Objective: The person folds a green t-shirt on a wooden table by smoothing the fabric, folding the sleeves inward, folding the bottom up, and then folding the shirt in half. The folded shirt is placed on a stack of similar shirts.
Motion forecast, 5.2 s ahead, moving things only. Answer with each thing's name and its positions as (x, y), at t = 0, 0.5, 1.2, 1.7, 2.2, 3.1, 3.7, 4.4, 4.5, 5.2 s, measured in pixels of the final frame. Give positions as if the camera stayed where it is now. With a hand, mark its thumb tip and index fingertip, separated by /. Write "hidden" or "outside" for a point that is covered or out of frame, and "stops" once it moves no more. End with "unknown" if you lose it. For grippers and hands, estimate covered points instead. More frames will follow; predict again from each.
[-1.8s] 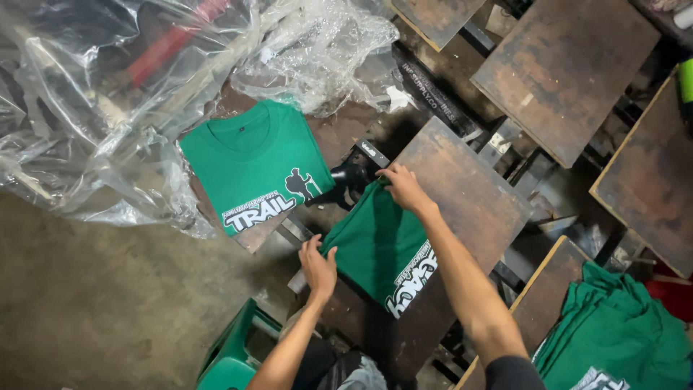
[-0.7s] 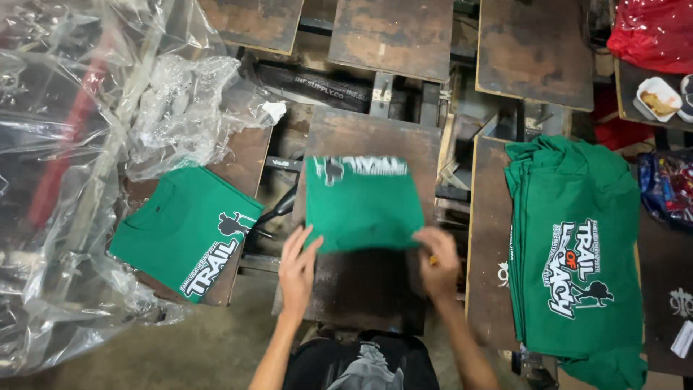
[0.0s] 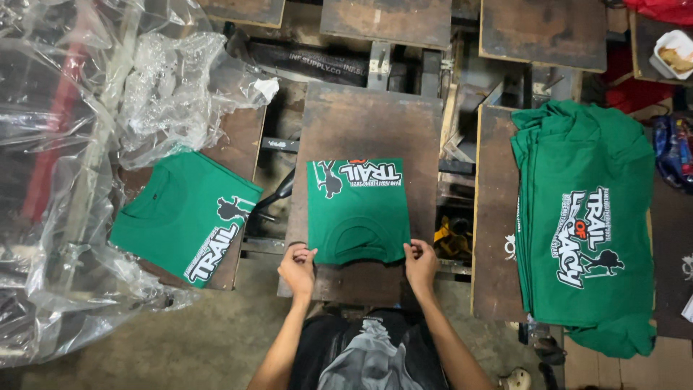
left hand: (316, 250)/(307, 246) (312, 245)/(309, 245) (305, 248)/(303, 246) (311, 170)/(307, 175) (309, 166)/(298, 166) (311, 162)/(290, 155) (314, 209)/(296, 202) (313, 247)/(305, 245) (315, 249)/(304, 245) (317, 212)/(310, 211)
right hand: (406, 244)/(411, 242) (401, 245)/(409, 244) (400, 249)/(409, 248) (401, 166)/(404, 166) (397, 161)/(405, 156) (398, 157)/(404, 152) (407, 210)/(414, 210) (404, 245)/(412, 243) (405, 244)/(411, 244) (402, 216)/(408, 221)

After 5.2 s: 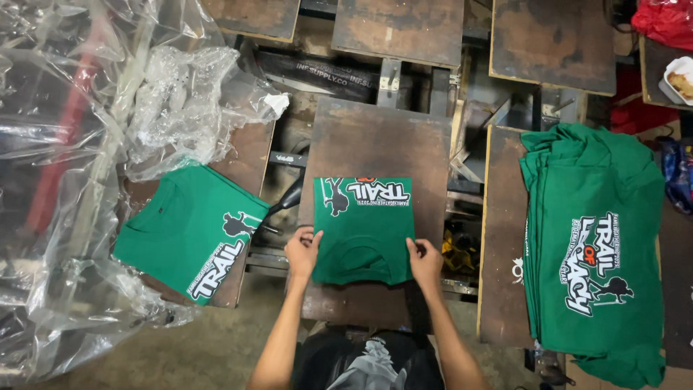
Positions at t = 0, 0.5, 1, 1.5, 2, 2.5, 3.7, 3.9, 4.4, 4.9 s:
green printed t-shirt: (363, 230) (364, 232) (362, 227) (361, 225) (361, 225) (361, 225) (364, 231) (358, 232) (376, 231) (396, 241)
left hand: (321, 232)/(314, 231) (320, 197)/(315, 197) (314, 193)/(302, 185) (357, 204)/(342, 179) (359, 200)/(346, 174) (358, 200)/(342, 171) (394, 195)/(406, 167) (392, 198)/(400, 185) (388, 186)/(391, 176) (331, 267)/(328, 260)
right hand: (407, 239)/(413, 243) (407, 194)/(411, 195) (410, 194)/(417, 188) (362, 206)/(381, 181) (362, 202)/(378, 176) (362, 202)/(385, 174) (396, 266)/(413, 258) (391, 269)/(407, 263) (411, 262)/(423, 256) (406, 192)/(406, 158)

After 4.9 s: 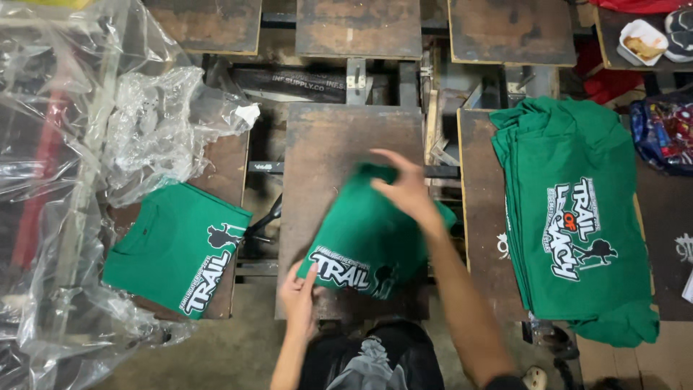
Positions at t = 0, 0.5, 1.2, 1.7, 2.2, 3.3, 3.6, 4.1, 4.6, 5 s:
green printed t-shirt: (374, 233) (355, 235) (356, 232) (358, 241) (357, 242) (343, 240) (248, 248) (170, 252) (170, 253) (150, 258)
left hand: (314, 266)/(312, 261) (317, 277)/(316, 280) (326, 264)/(320, 262) (318, 239)/(315, 249) (317, 242)/(306, 241) (300, 227)/(293, 223) (197, 264)/(191, 263) (129, 284)/(133, 289) (131, 283)/(128, 291) (132, 257)/(94, 264)
right hand: (375, 183)/(371, 150) (340, 196)/(339, 174) (389, 271)/(399, 269) (397, 243)/(407, 250) (398, 246)/(408, 247) (381, 226)/(389, 222) (282, 215)/(293, 209) (180, 208)/(194, 192) (180, 208)/(196, 194) (135, 227)/(120, 203)

